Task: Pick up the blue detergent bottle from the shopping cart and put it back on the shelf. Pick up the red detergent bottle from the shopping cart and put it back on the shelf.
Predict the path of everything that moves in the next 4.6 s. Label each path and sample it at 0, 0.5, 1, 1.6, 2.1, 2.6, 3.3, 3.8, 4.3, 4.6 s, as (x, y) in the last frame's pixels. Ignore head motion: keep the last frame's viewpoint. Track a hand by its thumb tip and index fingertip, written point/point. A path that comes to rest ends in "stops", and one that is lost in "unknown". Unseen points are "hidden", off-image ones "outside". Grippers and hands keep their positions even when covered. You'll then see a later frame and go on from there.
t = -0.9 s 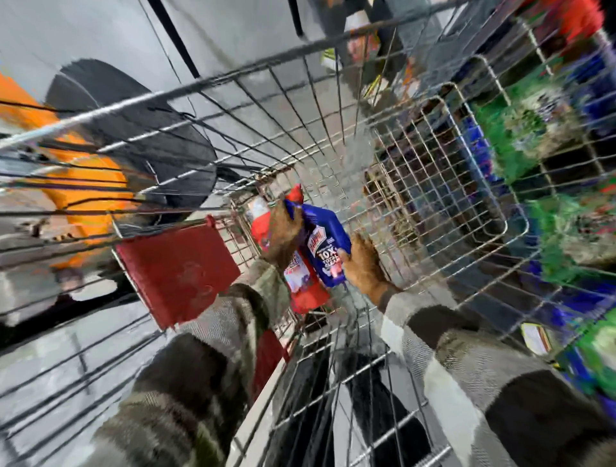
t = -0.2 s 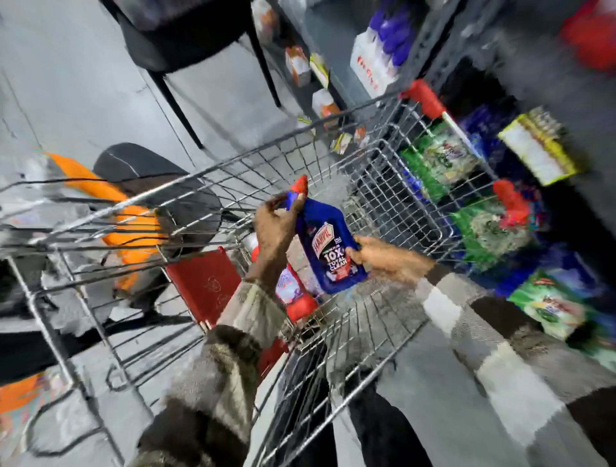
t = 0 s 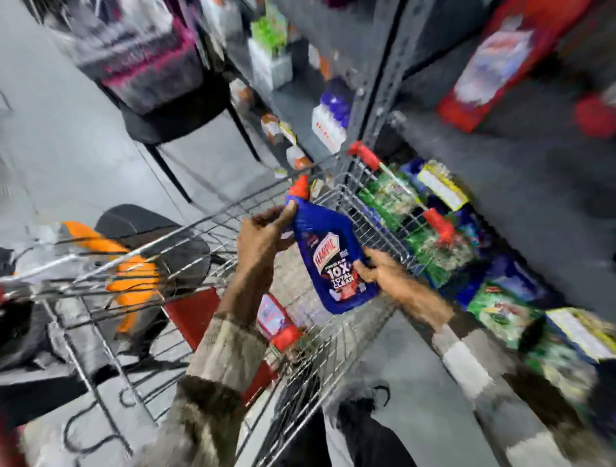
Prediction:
blue Harpic bottle with orange cap: (329, 252) (489, 249) outside outside outside outside stops
red Harpic bottle with white cap: (273, 319) (273, 319) (273, 319) (273, 319) (273, 319) (273, 319) (273, 319) (275, 326) (273, 309) (291, 280)
left hand: (296, 208)/(302, 209) (479, 165)/(497, 193) outside outside outside outside (250, 264)/(245, 268) (243, 280)/(247, 294) (254, 259)/(251, 273) (265, 217)/(263, 230)
right hand: (351, 268)/(347, 261) (524, 284)/(512, 272) outside outside outside outside (276, 278)/(284, 267) (277, 320)/(282, 317) (275, 311)/(274, 306) (296, 285)/(293, 283)

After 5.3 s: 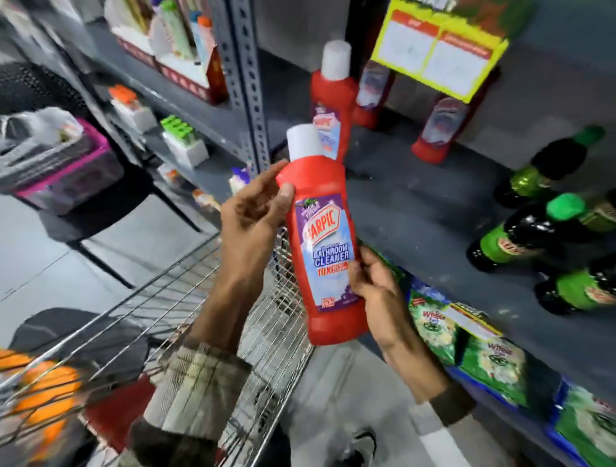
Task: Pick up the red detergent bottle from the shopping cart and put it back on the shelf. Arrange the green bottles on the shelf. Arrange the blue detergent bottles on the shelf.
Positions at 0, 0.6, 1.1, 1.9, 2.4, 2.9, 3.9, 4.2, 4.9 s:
red Harpic bottle with white cap: (322, 243) (428, 164) (424, 158) (416, 159) (408, 155) (415, 160) (415, 160) (415, 160) hidden
red Harpic bottle with white cap: (332, 108) (332, 108) (332, 108) (322, 118) (323, 118) (339, 145) (339, 145) (339, 145) hidden
dark Sunny bottle with green cap and label: (582, 286) (582, 286) (582, 286) (582, 286) (582, 286) (582, 286) (604, 280) (612, 285) (612, 285)
left hand: (289, 190)/(287, 170) (401, 147)/(410, 123) (401, 142)/(404, 128) (344, 172)/(314, 158) (345, 170)/(316, 152) (400, 205)/(348, 174) (505, 269)/(479, 240) (524, 287)/(480, 232) outside
right hand: (342, 263)/(332, 254) (413, 203)/(417, 192) (411, 200)/(418, 185) (381, 209)/(400, 198) (376, 204)/(399, 194) (416, 246)/(453, 228) (543, 294)/(578, 297) (543, 318)/outside outside

